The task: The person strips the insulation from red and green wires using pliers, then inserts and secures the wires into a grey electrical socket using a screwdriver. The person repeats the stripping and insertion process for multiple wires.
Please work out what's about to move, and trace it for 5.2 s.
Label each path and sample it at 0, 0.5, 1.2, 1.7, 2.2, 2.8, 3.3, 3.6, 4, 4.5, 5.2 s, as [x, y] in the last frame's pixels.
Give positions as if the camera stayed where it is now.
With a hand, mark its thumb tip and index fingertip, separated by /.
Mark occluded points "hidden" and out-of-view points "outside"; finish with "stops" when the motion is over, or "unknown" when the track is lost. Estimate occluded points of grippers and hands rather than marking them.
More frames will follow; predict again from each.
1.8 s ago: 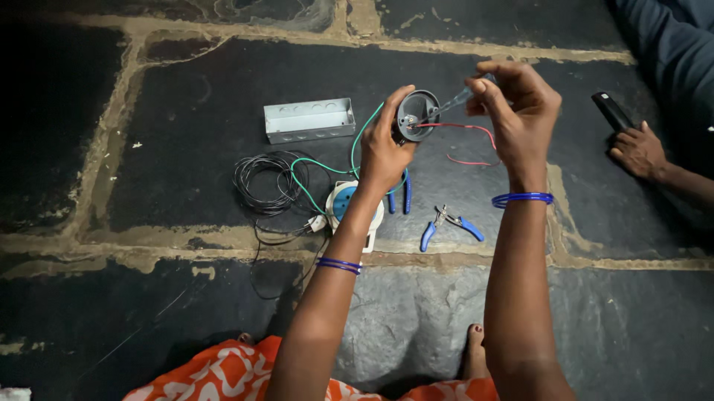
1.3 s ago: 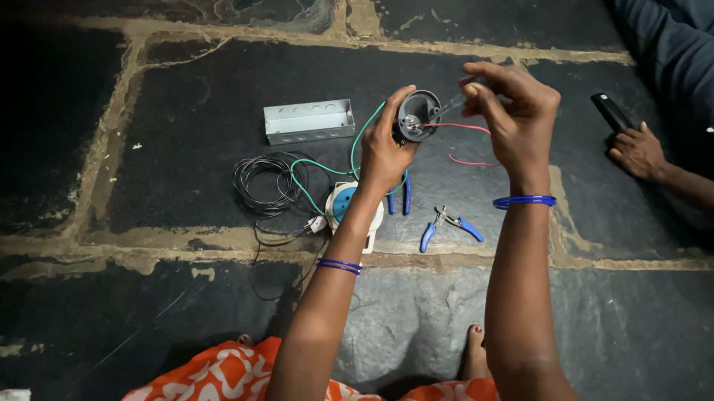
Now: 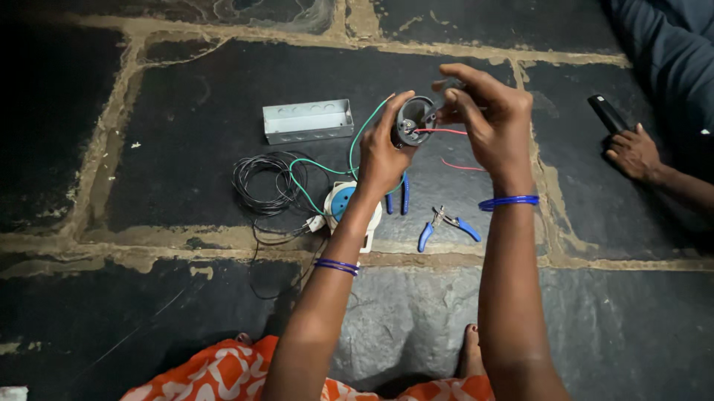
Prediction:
left hand: [420, 138]/[408, 93] [414, 139]/[404, 94] [419, 139]/[410, 94] [416, 133]/[408, 86] [413, 134]/[404, 90] [412, 136]/[404, 87] [415, 134]/[410, 87] [417, 133]/[409, 85] [412, 133]/[403, 86] [414, 132]/[404, 85] [409, 129]/[402, 82]
right hand: [449, 91]/[445, 66] [436, 89]/[443, 74] [446, 78]/[475, 83] [471, 86]/[457, 63] [462, 85]/[459, 66] [450, 82]/[468, 82] [450, 81]/[467, 78] [457, 89]/[460, 72] [449, 84]/[461, 75] [451, 90]/[447, 69] [446, 84]/[459, 75]

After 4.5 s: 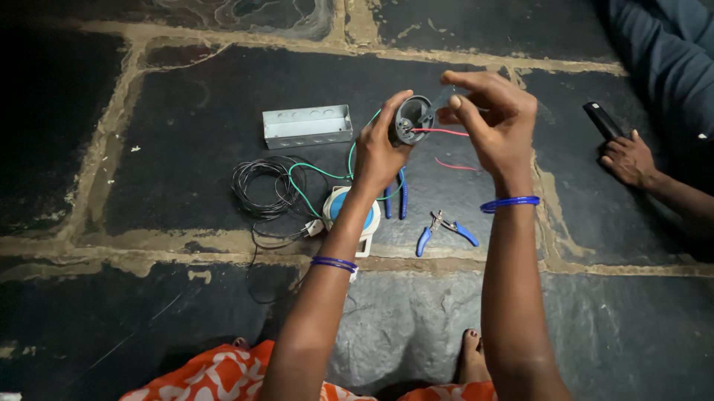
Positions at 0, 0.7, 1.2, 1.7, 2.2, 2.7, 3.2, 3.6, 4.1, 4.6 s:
grey round socket: [413, 119] [411, 119] [414, 119] [411, 119] [411, 119] [410, 119] [396, 110] [395, 102] [410, 112] [415, 108]
translucent tester screwdriver: [437, 105] [437, 106] [441, 109] [440, 107] [445, 107] [439, 110] [431, 106] [499, 74] hidden hidden
red wire: [462, 134] [462, 134] [462, 134] [462, 134] [462, 134] [462, 134] [447, 129] [463, 134] [430, 167] [435, 154]
left hand: [416, 138]/[407, 92] [411, 135]/[404, 90] [417, 136]/[407, 88] [413, 135]/[406, 90] [413, 136]/[405, 89] [412, 136]/[405, 89] [402, 125]/[384, 79] [397, 117]/[386, 70] [404, 129]/[410, 80] [402, 134]/[416, 83]
right hand: [453, 98]/[450, 78] [448, 92]/[462, 84] [452, 102]/[458, 79] [461, 102]/[457, 78] [466, 99]/[466, 78] [459, 106]/[459, 86] [455, 104]/[460, 85] [538, 82]/[547, 68] [431, 122]/[433, 115] [411, 122]/[425, 123]

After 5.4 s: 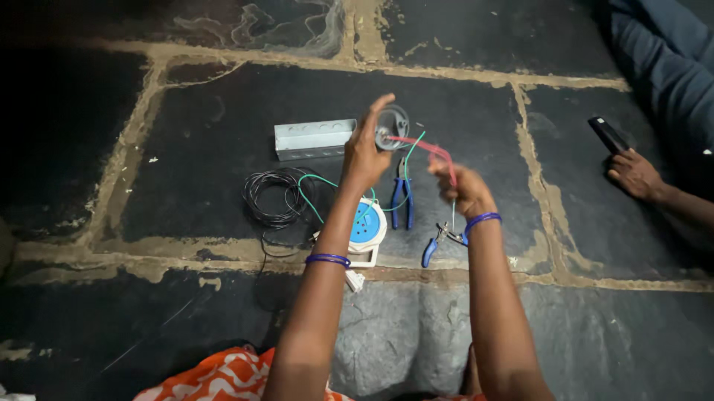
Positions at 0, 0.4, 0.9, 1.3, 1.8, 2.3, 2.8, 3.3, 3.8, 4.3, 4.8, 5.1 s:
grey round socket: [390, 127] [354, 173] [358, 174] stops
translucent tester screwdriver: [454, 209] [478, 191] [460, 195] [448, 211] [450, 212] [449, 208] [445, 205] hidden hidden hidden hidden hidden
red wire: [442, 153] [436, 155] [429, 153] [434, 137] [424, 150] [435, 129] [431, 129] [432, 127] [425, 150] [418, 173] [431, 126] [430, 128]
left hand: [391, 146]/[386, 98] [357, 187]/[350, 155] [366, 165]/[360, 141] [443, 116]/[441, 115] [434, 110]/[435, 101] [439, 116]/[440, 111] [438, 110]/[436, 110] [427, 104]/[432, 108] [432, 114]/[429, 116] [432, 114]/[430, 112] [427, 116]/[430, 108] [431, 115]/[432, 113]
right hand: [432, 164]/[428, 163] [474, 134]/[470, 134] [446, 136]/[443, 140] [430, 145]/[429, 145] [428, 146]/[425, 141] [433, 131]/[428, 131] [430, 131]/[430, 128] [427, 132]/[430, 134] [427, 135]/[432, 135] [426, 134]/[431, 134] stops

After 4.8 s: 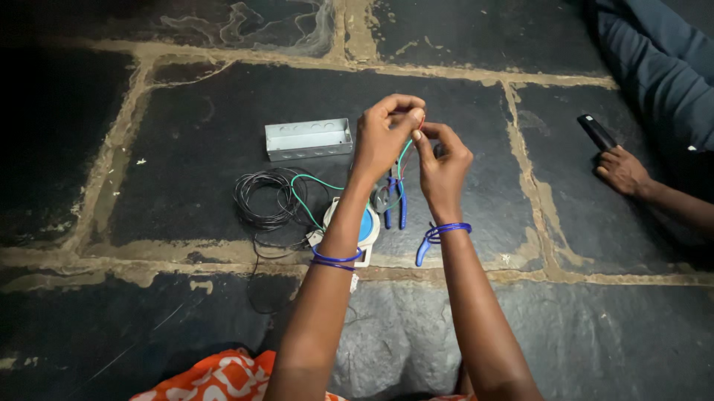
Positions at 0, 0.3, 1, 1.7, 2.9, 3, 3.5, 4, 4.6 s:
grey round socket: [383, 198] [383, 198] [383, 198] [398, 188] [392, 151] [393, 149] [395, 142] [398, 140] [399, 137]
translucent tester screwdriver: hidden hidden hidden [469, 147] hidden hidden hidden [506, 177] [506, 168]
red wire: [421, 126] [419, 127] [395, 168] [460, 100] [458, 203] [451, 214] [417, 161] [490, 135] [499, 136]
left hand: [417, 115]/[419, 107] [420, 114]/[422, 112] [421, 114]/[424, 109] [353, 160]/[356, 171] [383, 111]/[402, 126] [381, 108]/[405, 122] [375, 101]/[389, 138] stops
right hand: [417, 131]/[420, 128] [417, 134]/[420, 128] [420, 129]/[420, 125] [492, 48]/[490, 38] [477, 118]/[472, 113] [440, 141]/[436, 133] [422, 147]/[416, 141] [426, 140]/[418, 140] [427, 143]/[420, 141]

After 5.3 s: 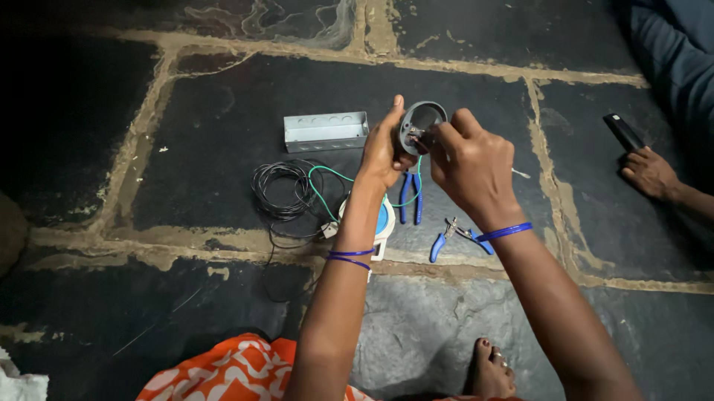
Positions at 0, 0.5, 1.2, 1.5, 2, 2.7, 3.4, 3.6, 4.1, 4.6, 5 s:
grey round socket: [421, 127] [421, 126] [428, 126] [426, 125] [429, 125] [425, 125] [429, 132] [428, 133] [403, 161] [420, 162] [422, 166]
translucent tester screwdriver: [521, 174] [520, 168] [510, 192] [514, 188] [509, 194] [509, 190] [509, 204] [502, 209] hidden hidden hidden
red wire: [419, 138] [417, 132] [426, 145] [423, 141] [426, 138] [425, 139] [423, 140] [429, 160] [443, 207] [462, 214] [461, 211]
left hand: [395, 98]/[408, 127] [396, 96]/[408, 126] [405, 97]/[415, 123] [403, 97]/[413, 120] [402, 97]/[414, 122] [403, 97]/[413, 118] [405, 98]/[414, 118] [395, 99]/[406, 127] [417, 122]/[419, 123] [430, 124]/[434, 127] [432, 126]/[437, 126]
right hand: [435, 144]/[440, 140] [438, 142]/[427, 133] [440, 138]/[438, 130] [436, 138]/[438, 133] [441, 142]/[443, 132] [440, 136]/[439, 131] [436, 147]/[445, 139] [435, 148]/[444, 143] [451, 124]/[445, 126] [444, 131]/[439, 138] [444, 128]/[442, 133]

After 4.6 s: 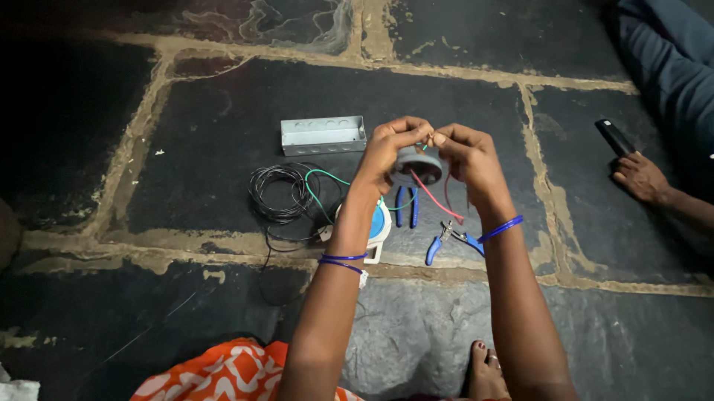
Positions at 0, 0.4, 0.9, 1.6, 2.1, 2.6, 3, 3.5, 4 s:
grey round socket: [416, 166] [418, 169] [418, 169] [416, 168] [420, 166] [418, 171] [418, 173] [417, 172] [391, 148]
red wire: [459, 217] [457, 215] [453, 208] [452, 207] [445, 209] [444, 216] [451, 219] [455, 215] [453, 207]
left hand: [425, 128]/[430, 131] [427, 130]/[432, 130] [423, 133]/[424, 129] [423, 132]/[427, 131] [420, 134]/[424, 136] [424, 133]/[426, 138] [424, 137]/[428, 139] [420, 139]/[423, 139] [380, 118]/[385, 122]
right hand: [440, 135]/[434, 142] [440, 132]/[437, 137] [431, 135]/[436, 136] [434, 136]/[437, 134] [430, 142]/[434, 138] [429, 143]/[435, 141] [436, 137]/[438, 137] [431, 140]/[433, 142] [481, 115]/[479, 118]

